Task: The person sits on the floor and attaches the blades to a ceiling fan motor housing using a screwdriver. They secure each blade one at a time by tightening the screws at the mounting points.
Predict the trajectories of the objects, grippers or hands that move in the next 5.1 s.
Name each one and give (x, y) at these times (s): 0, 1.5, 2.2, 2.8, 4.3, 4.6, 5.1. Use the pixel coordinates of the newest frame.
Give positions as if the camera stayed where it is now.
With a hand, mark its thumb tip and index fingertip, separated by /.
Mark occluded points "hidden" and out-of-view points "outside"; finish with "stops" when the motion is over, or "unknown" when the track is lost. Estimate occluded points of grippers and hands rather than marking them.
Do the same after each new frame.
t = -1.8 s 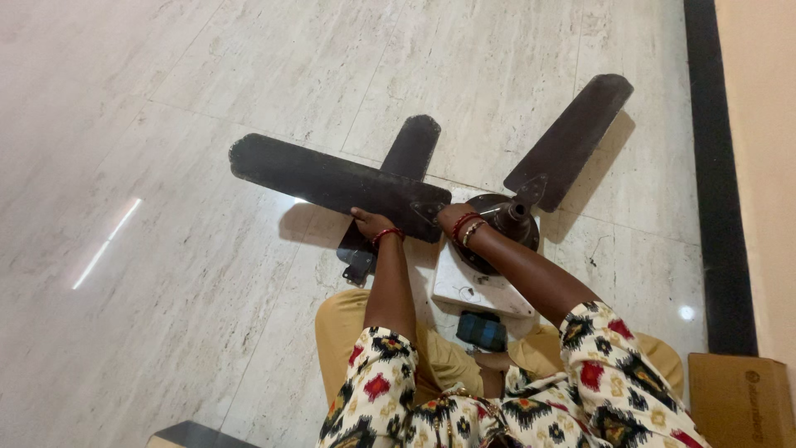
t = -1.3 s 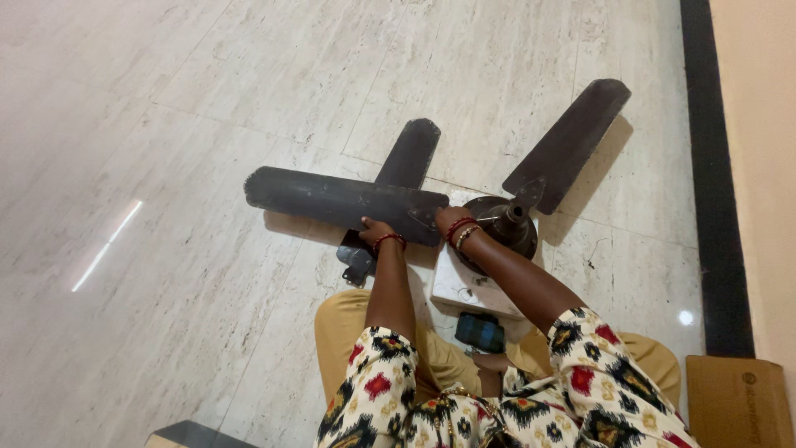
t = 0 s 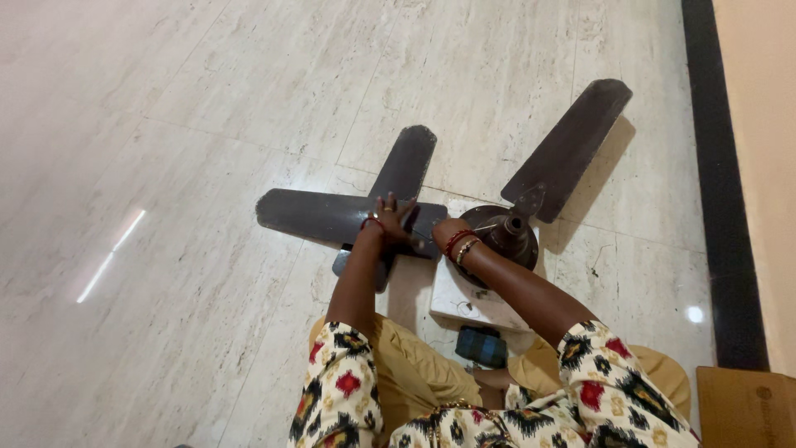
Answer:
dark brown fan blade: (351, 221) (336, 215) stops
left hand: (420, 246)/(411, 199) (289, 217)/(289, 214) (286, 218)/(285, 214) stops
right hand: (446, 236)/(447, 238) (462, 220)/(456, 214) (464, 231)/(463, 230) (464, 234)/(463, 233) (465, 231)/(461, 231) (464, 231)/(460, 231) (462, 229)/(454, 230)

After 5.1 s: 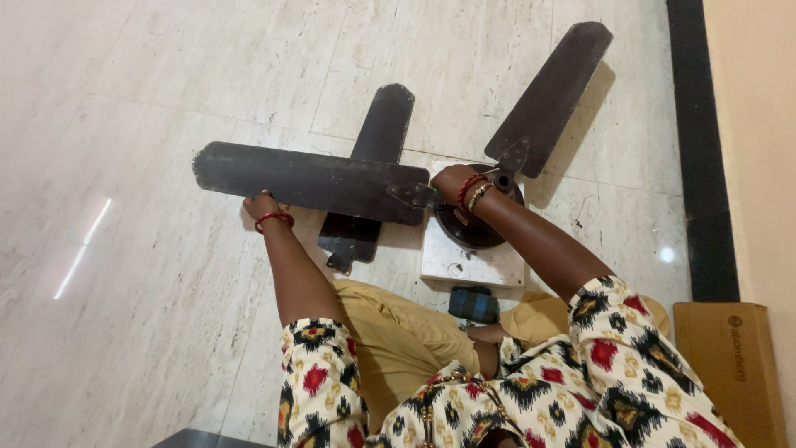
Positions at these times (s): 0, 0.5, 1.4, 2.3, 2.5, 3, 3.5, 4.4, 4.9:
green-handled screwdriver: (435, 185) hidden hidden (460, 171) (459, 175) (453, 181) stops
right hand: (446, 189)/(438, 190) (450, 194)/(445, 194) (441, 196)/(438, 198) (445, 183)/(453, 179) (444, 188)/(452, 185) (439, 192)/(449, 186) (447, 187)/(452, 183) (451, 179)/(454, 164) (449, 179)/(447, 158)

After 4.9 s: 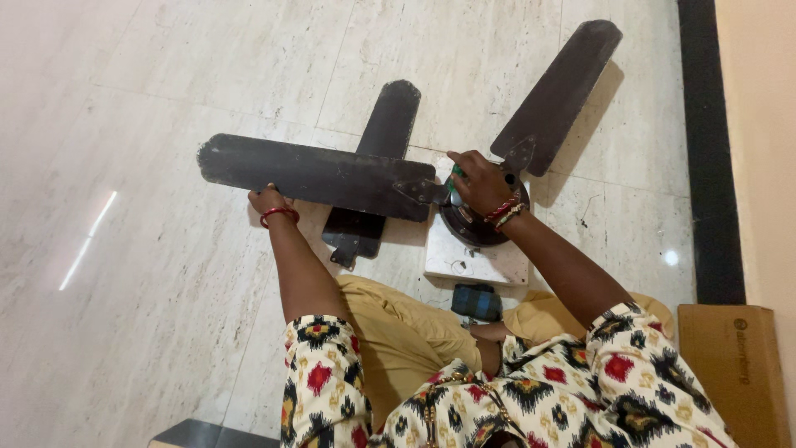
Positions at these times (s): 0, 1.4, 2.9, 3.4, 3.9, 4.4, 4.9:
green-handled screwdriver: (455, 177) (455, 199) (458, 201) (457, 197) (456, 195) (457, 189) (457, 188)
right hand: (452, 178)/(451, 158) (454, 193)/(455, 185) (466, 205)/(462, 193) (464, 198)/(461, 187) (457, 194)/(456, 184) stops

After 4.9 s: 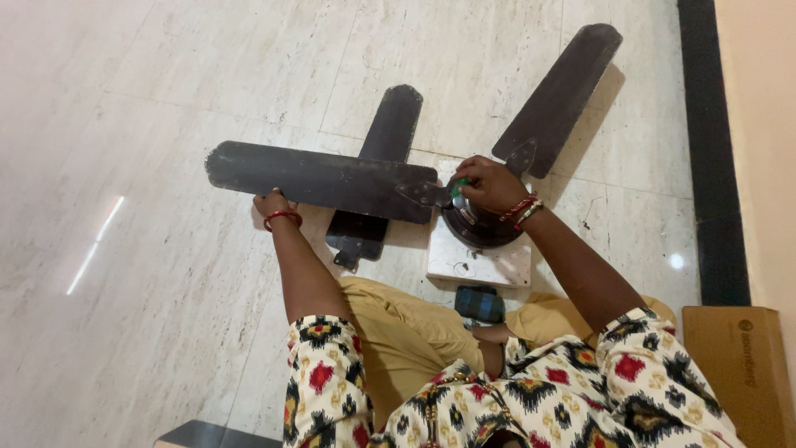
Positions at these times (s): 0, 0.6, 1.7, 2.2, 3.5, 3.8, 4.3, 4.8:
right hand: (460, 190)/(455, 179) (457, 191)/(449, 180) (459, 195)/(458, 181) (455, 192)/(454, 181) (453, 193)/(454, 178) (458, 195)/(447, 177) (455, 193)/(445, 177) (445, 197)/(441, 186)

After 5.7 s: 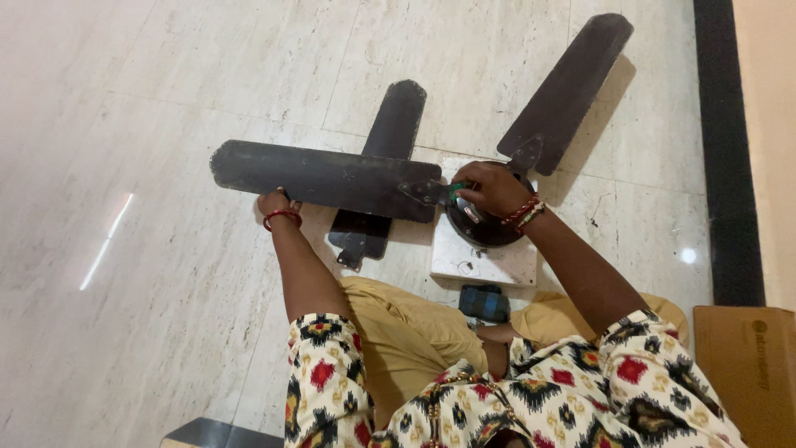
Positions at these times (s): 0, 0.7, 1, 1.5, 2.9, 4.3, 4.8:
green-handled screwdriver: (458, 188) (453, 186) (455, 184) (455, 184) (452, 191) (453, 182) (470, 206)
left hand: (281, 191)/(272, 186) (283, 190)/(269, 188) (282, 189)/(274, 187) (273, 188)/(263, 200) (282, 186)/(283, 198) (380, 253)/(345, 225) (375, 233)/(335, 213)
right hand: (458, 194)/(455, 182) (451, 189)/(449, 180) (453, 187)/(451, 177) (453, 186)/(451, 177) (458, 195)/(451, 183) (449, 190)/(450, 175) (469, 213)/(470, 195)

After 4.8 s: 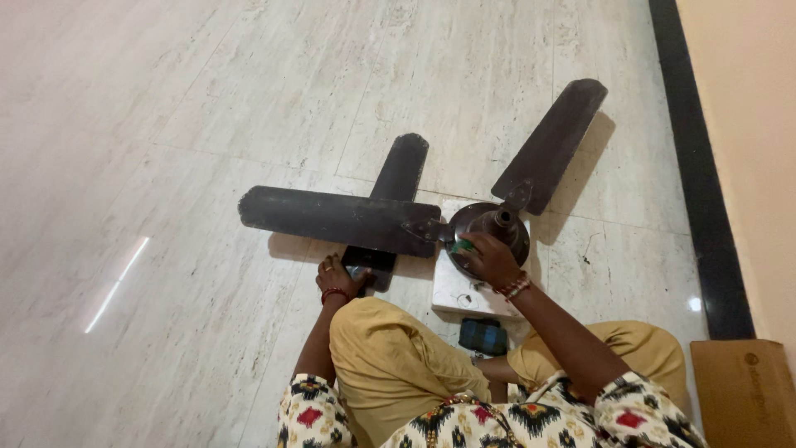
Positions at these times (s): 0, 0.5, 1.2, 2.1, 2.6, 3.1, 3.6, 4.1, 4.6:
dark brown fan blade: (392, 193) (383, 193) (331, 280) (258, 345) (255, 340) (261, 332) (258, 331) (250, 335) (80, 287)
green-handled screwdriver: (463, 245) (546, 289) (574, 308) (678, 351) (711, 365) outside outside outside (636, 426)
left hand: (373, 270)/(335, 250) (376, 293)/(345, 260) (316, 307)/(313, 316) (273, 379)/(272, 385) (273, 380)/(262, 379) (280, 377)/(273, 372) (285, 370)/(267, 369) (267, 377)/(267, 377) (216, 359)/(211, 347)
right hand: (461, 252)/(463, 235) (548, 291)/(555, 276) (578, 312)/(587, 297) (682, 356)/(702, 344) (733, 373)/(754, 361) outside outside outside/(675, 417) (609, 426)/(604, 395)

